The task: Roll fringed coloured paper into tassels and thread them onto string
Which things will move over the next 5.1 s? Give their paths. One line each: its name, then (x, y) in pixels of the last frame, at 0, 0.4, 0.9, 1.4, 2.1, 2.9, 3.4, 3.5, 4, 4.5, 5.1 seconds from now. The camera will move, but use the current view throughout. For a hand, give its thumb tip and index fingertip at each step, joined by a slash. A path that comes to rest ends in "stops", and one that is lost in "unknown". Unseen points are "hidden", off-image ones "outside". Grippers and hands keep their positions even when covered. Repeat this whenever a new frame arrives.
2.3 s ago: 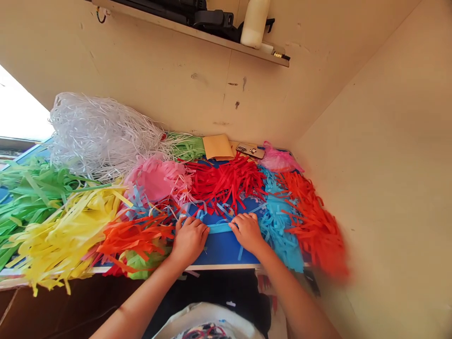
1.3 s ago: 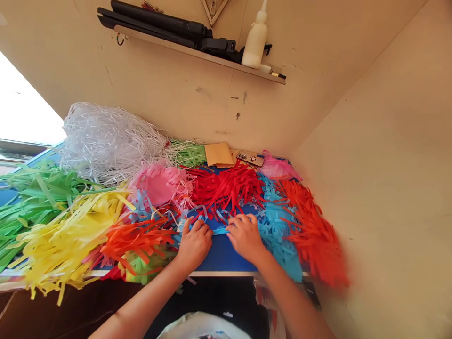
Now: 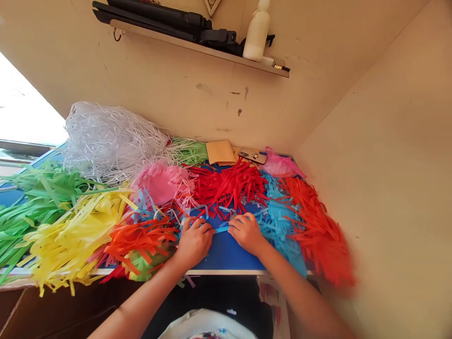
light blue fringed paper tassel: (221, 229) (220, 230) (221, 238) (221, 237) (223, 255) (214, 296) (204, 286) (212, 291) (200, 297) (198, 279) (189, 299)
left hand: (211, 233)/(216, 234) (211, 230)/(215, 232) (207, 239)/(211, 241) (210, 236)/(208, 238) (215, 247)/(219, 249) (215, 266)/(224, 262) (208, 257)/(211, 263) (212, 260)/(214, 268) (208, 258)/(211, 259) (204, 264)/(208, 265) (210, 271)/(207, 264)
right hand: (228, 231)/(227, 232) (226, 231)/(225, 230) (233, 236)/(233, 238) (232, 232)/(233, 234) (228, 250)/(228, 249) (218, 261)/(221, 255) (260, 218)/(258, 216) (265, 217)/(262, 214) (224, 250)/(219, 251) (212, 263)/(214, 261) (211, 270)/(212, 264)

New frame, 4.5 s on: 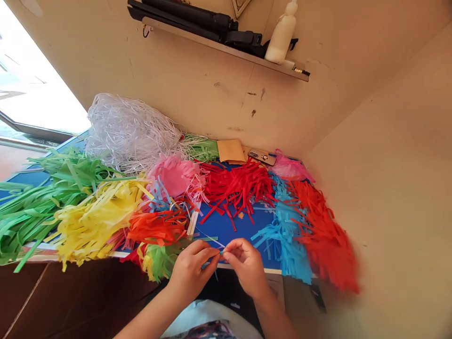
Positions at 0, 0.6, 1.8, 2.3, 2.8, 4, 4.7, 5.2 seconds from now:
light blue fringed paper tassel: (210, 266) (203, 283) (198, 285) (195, 291) (187, 292) (199, 276) (161, 243) (174, 245)
white ribbon string: (213, 240) (213, 240) (214, 241) (217, 243) (204, 237) (207, 233) (207, 222) (207, 222)
left hand: (217, 253)/(221, 255) (222, 261)/(219, 254) (204, 258)/(199, 261) (209, 247)/(204, 257) (199, 242)/(196, 257) (205, 250)/(203, 249) (196, 237)/(202, 222) (212, 236)/(214, 228)
right hand: (224, 253)/(226, 252) (223, 260)/(224, 254) (221, 247)/(220, 244) (233, 237)/(237, 242) (215, 245)/(215, 243) (222, 241)/(220, 246) (242, 179)/(236, 178) (243, 186)/(241, 187)

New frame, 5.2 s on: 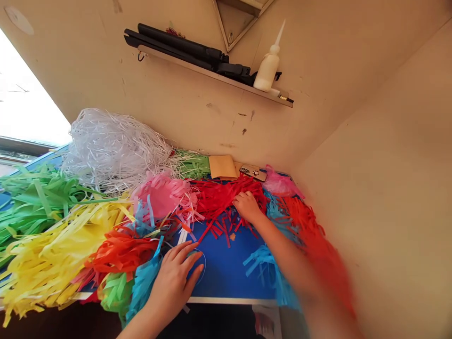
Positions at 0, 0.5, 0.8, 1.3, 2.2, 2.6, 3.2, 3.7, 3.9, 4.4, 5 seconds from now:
red fringed paper tassel: (226, 199) (226, 196) (226, 195) (231, 178) (210, 247) (206, 272) (226, 273) (222, 261) (225, 266) (220, 260) (216, 258)
left hand: (202, 265)/(204, 255) (209, 278)/(213, 270) (207, 280)/(211, 272) (209, 283)/(213, 275) (190, 259)/(200, 246) (190, 285)/(208, 283) (209, 280)/(226, 282) (208, 303)/(231, 271) (208, 278)/(220, 269) (207, 261)/(207, 262) (206, 250)/(200, 255)
right hand: (235, 204)/(233, 205) (229, 196)/(228, 200) (226, 187)/(229, 187) (246, 159)/(243, 159) (195, 289)/(195, 266) (190, 274)/(190, 242) (220, 308)/(225, 267) (232, 274)/(222, 263) (241, 279)/(229, 269) (230, 259)/(227, 262) (225, 251)/(227, 256)

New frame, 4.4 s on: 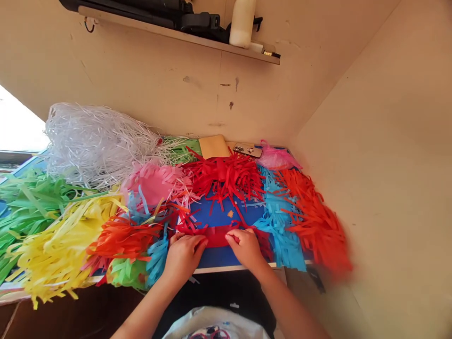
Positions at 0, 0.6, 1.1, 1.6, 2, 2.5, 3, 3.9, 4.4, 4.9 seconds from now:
red fringed paper tassel: (217, 236) (214, 236) (216, 233) (214, 229) stops
left hand: (205, 239)/(206, 240) (203, 229)/(199, 234) (207, 244)/(211, 238) (204, 233)/(205, 236) (204, 227)/(199, 236) (207, 232)/(209, 230) (202, 231)/(204, 232) (209, 228)/(211, 229) (202, 231)/(209, 231) (204, 228)/(203, 231)
right hand: (227, 235)/(226, 238) (223, 229)/(226, 232) (225, 241)/(222, 238) (226, 227)/(227, 229) (225, 221)/(230, 224) (226, 224)/(226, 227) (226, 226)/(226, 227) (223, 223)/(223, 225) (227, 227)/(225, 229) (231, 223)/(232, 227)

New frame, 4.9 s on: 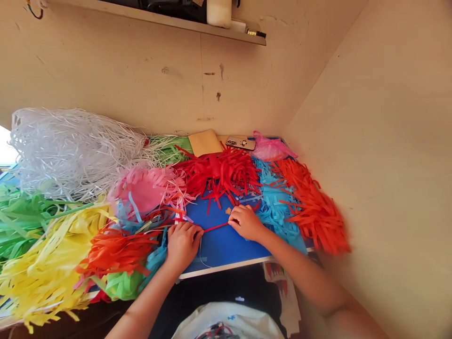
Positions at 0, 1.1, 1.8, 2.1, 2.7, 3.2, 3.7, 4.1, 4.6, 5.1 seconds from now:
red fringed paper tassel: (215, 228) (228, 285) (192, 272) (202, 285) (205, 275) (209, 267) (201, 271) (200, 272) (196, 266) (194, 269)
left hand: (202, 229)/(201, 232) (208, 257)/(221, 251) (186, 250)/(191, 248) (207, 256)/(209, 262) (207, 261)/(212, 262) (211, 266)/(214, 261) (208, 268)/(209, 261) (207, 272)/(208, 261) (196, 279)/(202, 278) (193, 282)/(204, 278)
right hand: (229, 220)/(231, 224) (215, 257)/(216, 262) (247, 203)/(244, 202) (256, 202)/(252, 203) (216, 259)/(219, 255) (216, 262)/(216, 260) (217, 265)/(215, 265) (217, 264)/(215, 263) (210, 270)/(209, 269) (205, 275)/(206, 263)

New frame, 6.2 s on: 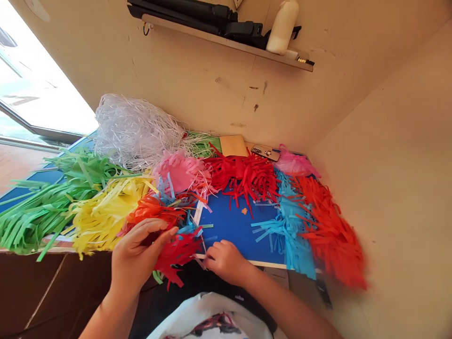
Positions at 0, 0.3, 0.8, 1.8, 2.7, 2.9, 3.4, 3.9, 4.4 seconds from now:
red fringed paper tassel: (176, 254) (189, 257) (199, 259) (185, 259) (178, 252) stops
pink fringed paper sheet: (182, 172) (182, 172) (182, 172) (182, 172) (182, 172) (182, 172) (184, 169) (188, 167) (195, 145)
white ribbon string: (201, 256) (221, 223) (207, 225) (211, 217) (210, 204) (210, 204) (210, 204) (210, 204) hidden
left hand: (172, 231)/(168, 228) (191, 232)/(190, 229) (202, 232)/(197, 230) (186, 228)/(184, 215) (197, 227)/(198, 217) (197, 227)/(199, 217) (202, 211)/(203, 203) (186, 177)/(188, 177) (210, 191)/(212, 183)
right hand: (203, 263)/(203, 268) (221, 227)/(219, 232) (218, 230)/(215, 234) (244, 214)/(236, 223) (198, 179)/(191, 174) (193, 173)/(193, 175) (195, 174)/(197, 173) (203, 174)/(194, 177) (215, 109)/(209, 109)

